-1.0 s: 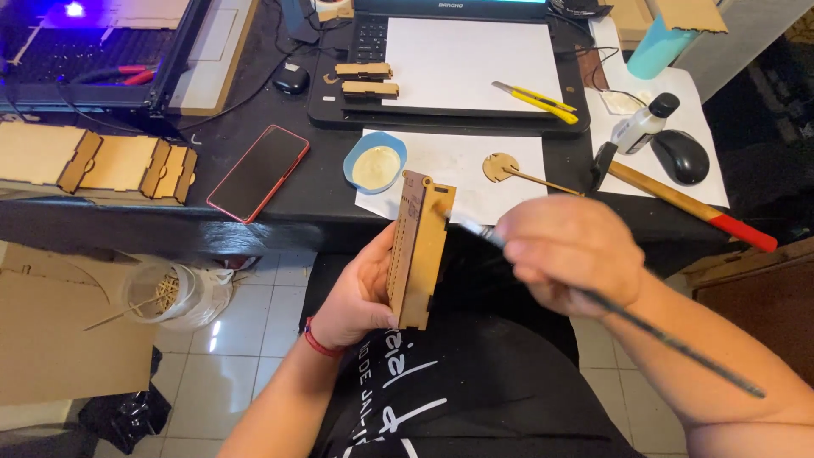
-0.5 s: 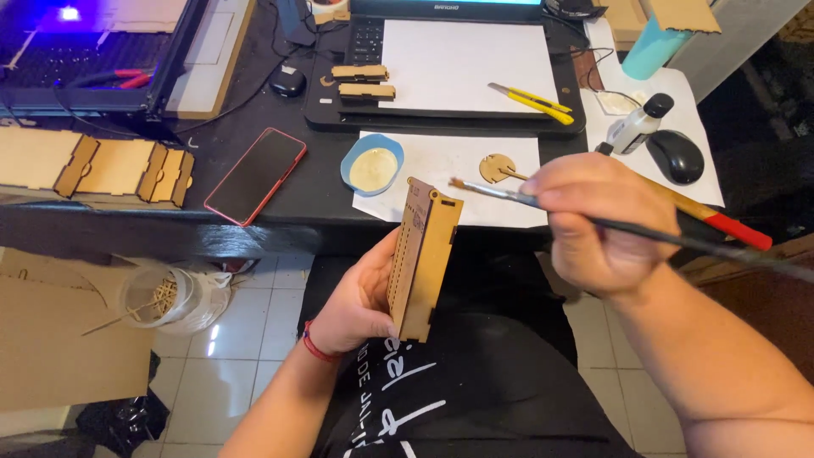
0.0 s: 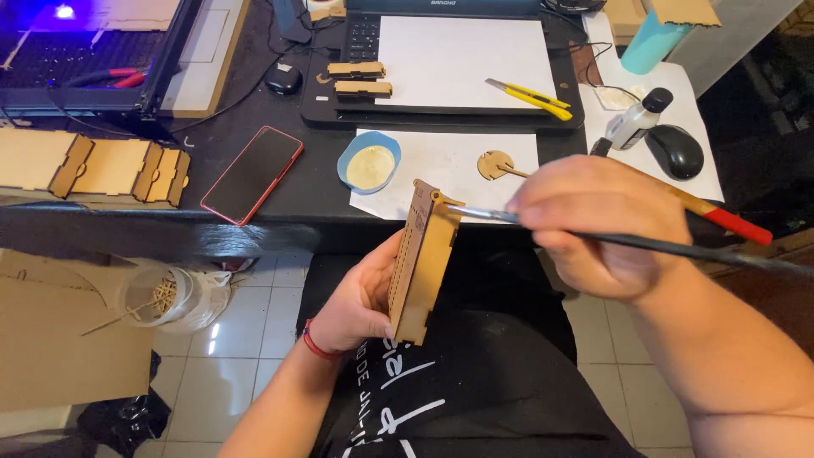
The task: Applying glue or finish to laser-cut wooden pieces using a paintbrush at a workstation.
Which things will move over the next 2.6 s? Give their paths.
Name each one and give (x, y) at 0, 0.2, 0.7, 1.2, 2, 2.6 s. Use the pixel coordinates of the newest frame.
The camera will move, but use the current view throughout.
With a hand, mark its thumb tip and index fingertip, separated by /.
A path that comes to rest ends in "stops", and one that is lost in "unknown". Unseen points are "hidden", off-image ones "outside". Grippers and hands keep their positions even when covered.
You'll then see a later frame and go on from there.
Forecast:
laser-cut wooden box: (422, 263) (428, 264) (424, 257) (423, 241) (415, 217) (414, 218)
long black paintbrush: (623, 239) (622, 209) (610, 272) (592, 284) (561, 239) (534, 361)
left hand: (387, 333)/(421, 227) (392, 335)/(424, 229) (391, 328)/(422, 224) (394, 316)/(414, 215) (396, 300)/(408, 205) (395, 297)/(407, 205)
right hand: (545, 229)/(527, 214) (561, 200)/(542, 185) (525, 247)/(511, 235) (503, 271)/(493, 258) (492, 254)/(488, 257) (478, 340)/(462, 329)

